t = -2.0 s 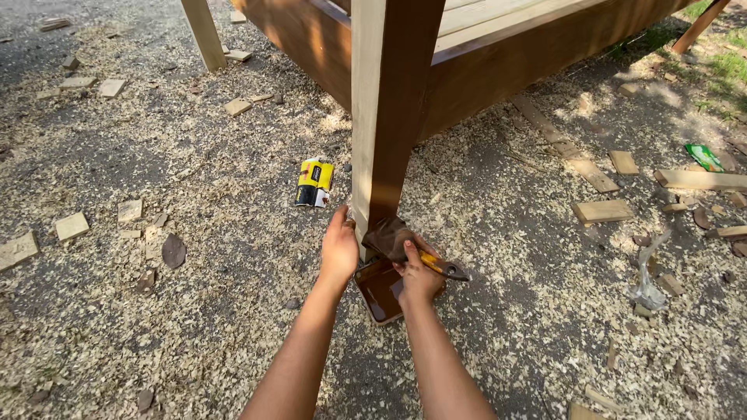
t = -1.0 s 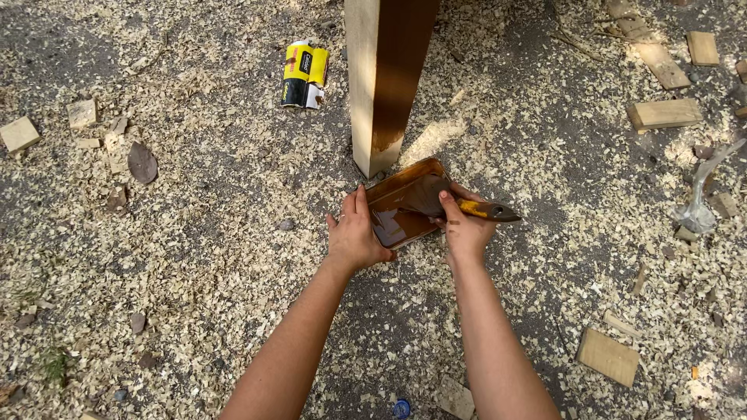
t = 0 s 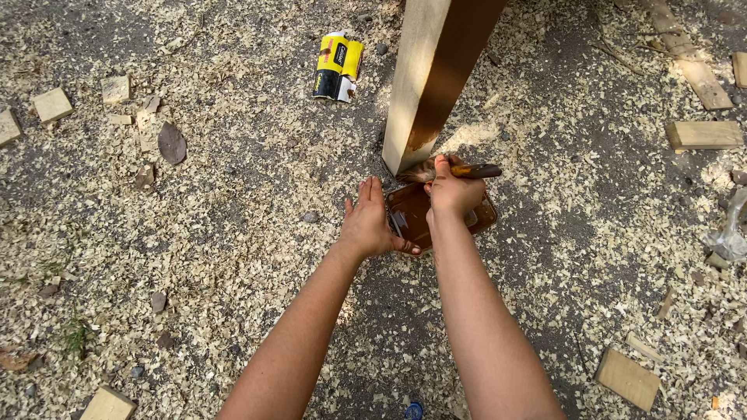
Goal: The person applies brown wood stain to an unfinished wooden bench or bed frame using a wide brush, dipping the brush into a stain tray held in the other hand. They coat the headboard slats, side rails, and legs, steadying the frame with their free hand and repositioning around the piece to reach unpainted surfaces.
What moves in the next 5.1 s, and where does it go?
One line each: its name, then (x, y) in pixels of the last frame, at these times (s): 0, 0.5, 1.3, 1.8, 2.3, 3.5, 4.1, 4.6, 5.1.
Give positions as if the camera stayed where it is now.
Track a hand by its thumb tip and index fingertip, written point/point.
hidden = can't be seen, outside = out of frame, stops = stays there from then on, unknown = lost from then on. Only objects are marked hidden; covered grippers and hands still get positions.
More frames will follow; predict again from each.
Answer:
cloth-wrapped brush with yellow and grey handle: (447, 171) (474, 158) (457, 178) (448, 188) (450, 184) (514, 126) (483, 158) (470, 160) (499, 165)
left hand: (415, 257)/(374, 175) (415, 244)/(367, 167) (372, 188)/(347, 150) (375, 182)/(351, 147) (376, 180)/(352, 145) (387, 176)/(363, 141) (382, 172)/(360, 137) (389, 178)/(367, 142) (390, 175)/(369, 138)
right hand: (442, 156)/(449, 161) (466, 138)/(472, 138) (453, 163)/(457, 165) (452, 171)/(458, 173) (447, 169)/(452, 169) (510, 110)/(525, 94) (477, 149)/(485, 143) (463, 148)/(473, 143) (499, 155)/(507, 149)

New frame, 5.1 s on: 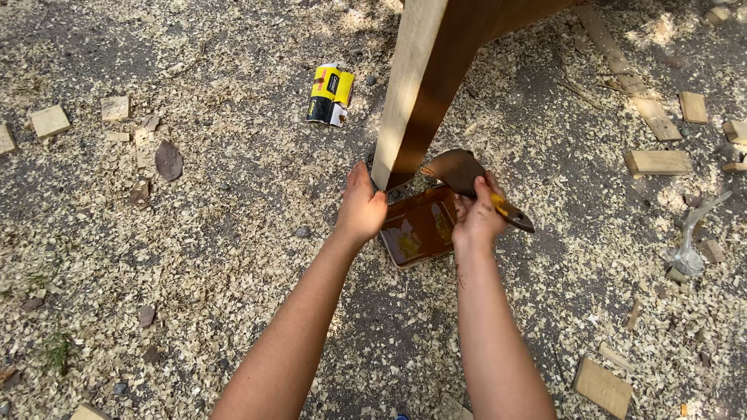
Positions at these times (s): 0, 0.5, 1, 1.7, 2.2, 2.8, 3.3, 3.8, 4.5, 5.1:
cloth-wrapped brush with yellow and grey handle: (480, 188) (530, 118) (466, 159) (473, 133) (618, 129) (385, 179) (290, 155) (382, 201) (403, 274) (365, 197)
rectangular plastic stain tray: (424, 226) (424, 226) (424, 226) (424, 226) (428, 225) (350, 240) (243, 188) (314, 187) (355, 238) (337, 199)
left hand: (377, 196)/(357, 160) (379, 193)/(359, 160) (371, 200)/(349, 166) (399, 239)/(365, 184) (411, 278)/(374, 195) (304, 303)/(279, 215) (211, 263)/(157, 170) (298, 249)/(287, 159) (312, 279)/(343, 201) (316, 203)/(340, 142)
right hand: (480, 179)/(487, 173) (527, 104)/(543, 88) (470, 161)/(478, 149) (462, 118)/(475, 108) (628, 119)/(640, 96) (369, 196)/(365, 177) (267, 170)/(265, 153) (370, 195)/(377, 185) (387, 274)/(392, 262) (353, 201)/(355, 191)

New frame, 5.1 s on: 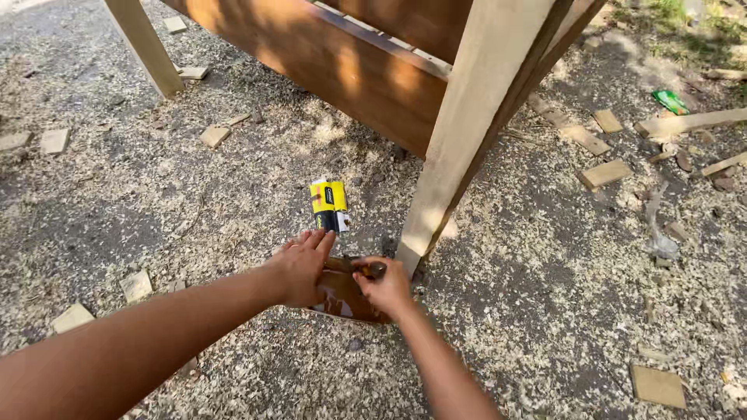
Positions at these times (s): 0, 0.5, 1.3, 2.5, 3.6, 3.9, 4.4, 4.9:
cloth-wrapped brush with yellow and grey handle: (364, 271) (400, 266) outside outside hidden hidden outside outside
left hand: (324, 294)/(329, 230) (365, 231)/(362, 176) (528, 107)/(531, 62) (525, 68)/outside (506, 62)/outside (503, 59)/outside outside outside
right hand: (354, 279)/(353, 269) (389, 269)/(390, 250) outside outside unknown

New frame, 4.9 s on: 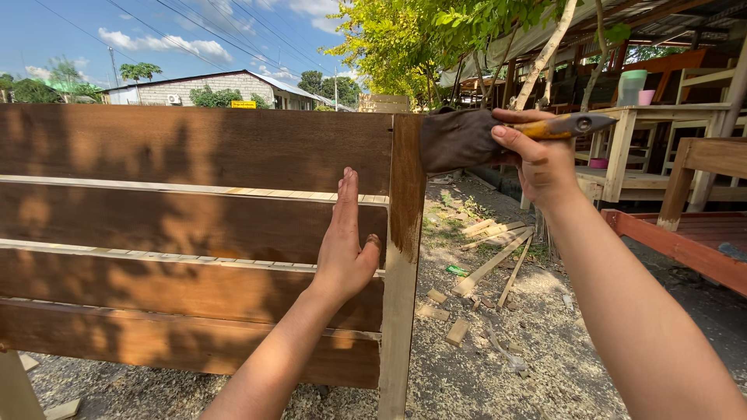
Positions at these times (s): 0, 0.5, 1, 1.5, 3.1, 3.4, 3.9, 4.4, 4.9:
cloth-wrapped brush with yellow and grey handle: (507, 133) (443, 192) (418, 341) (467, 213) (456, 194) (469, 79) (419, 308) outside (449, 281)
left hand: (369, 239)/(350, 170) (358, 249)/(333, 185) (341, 287)/(314, 228) (343, 298)/(313, 243) (371, 309)/(342, 254) (361, 310)/(333, 259) (352, 321)/(323, 275) (334, 391)/(308, 340) (356, 374)/(324, 328)
right hand: (497, 136)/(497, 119) (442, 190)/(425, 186) (421, 355)/(395, 343) (449, 216)/(449, 208) (441, 203)/(438, 194) (452, 72)/(438, 66) (415, 307)/(401, 301) outside (415, 280)/(431, 273)

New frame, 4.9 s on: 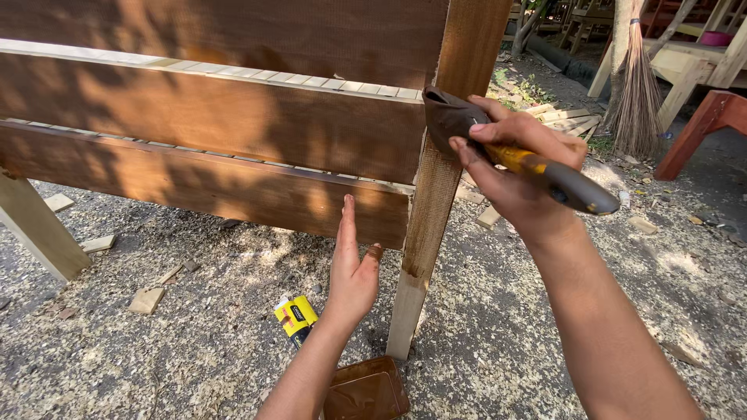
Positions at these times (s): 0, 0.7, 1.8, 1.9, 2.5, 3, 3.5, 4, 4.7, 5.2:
cloth-wrapped brush with yellow and grey handle: (502, 148) (499, 169) (537, 142) (543, 140) (457, 212) (492, 119) (402, 340) (514, 153) (415, 326) (428, 361)
left hand: (378, 245)/(346, 197) (382, 241)/(352, 194) (389, 243)/(364, 199) (389, 243)/(364, 198) (384, 231)/(361, 189) (375, 242)/(351, 198) (351, 265)/(329, 223) (350, 265)/(326, 224) (340, 330)/(316, 286) outside/(320, 356)
right hand: (458, 145)/(480, 137) (472, 168)/(485, 164) (497, 147)/(512, 148) (511, 143)/(527, 144) (453, 234)/(454, 225) (474, 108)/(485, 121) (397, 339)/(400, 339) (464, 154)/(480, 159) (410, 322)/(405, 328) (415, 363)/(416, 359)

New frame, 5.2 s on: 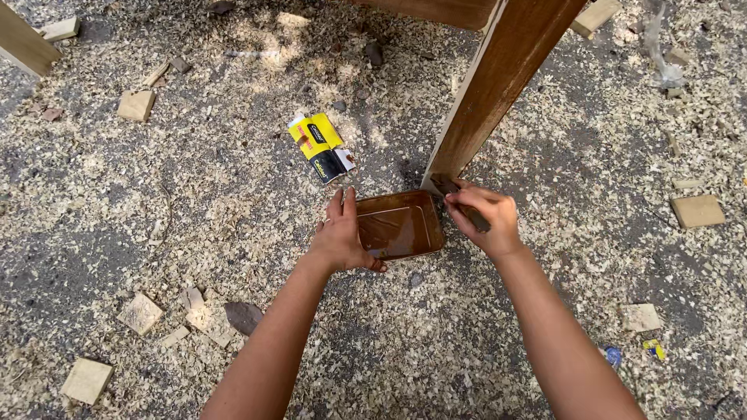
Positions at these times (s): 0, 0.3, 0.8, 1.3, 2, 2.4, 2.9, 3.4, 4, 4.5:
cloth-wrapped brush with yellow and grey handle: (459, 201) (407, 250) (447, 195) (574, 154) (671, 46) (436, 177) (509, 130) (456, 167) (566, 122) (594, 111)
rectangular plastic stain tray: (397, 226) (399, 230) (432, 228) (434, 231) (426, 227) stops
left hand: (376, 269)/(345, 187) (371, 278)/(354, 193) (392, 271)/(389, 183) (400, 272)/(401, 180) (401, 201)/(379, 149) (400, 182)/(378, 128) (400, 170)/(380, 116) (403, 169)/(383, 117) (412, 165)/(397, 109) (415, 167)/(401, 113)
right hand: (444, 202)/(446, 197) (412, 249)/(398, 246) (446, 199)/(445, 195) (540, 139)/(550, 144) (593, 66)/(619, 67) (438, 175)/(433, 165) (484, 128)/(492, 123) (460, 173)/(459, 163) (531, 117)/(545, 117) (562, 97)/(591, 101)

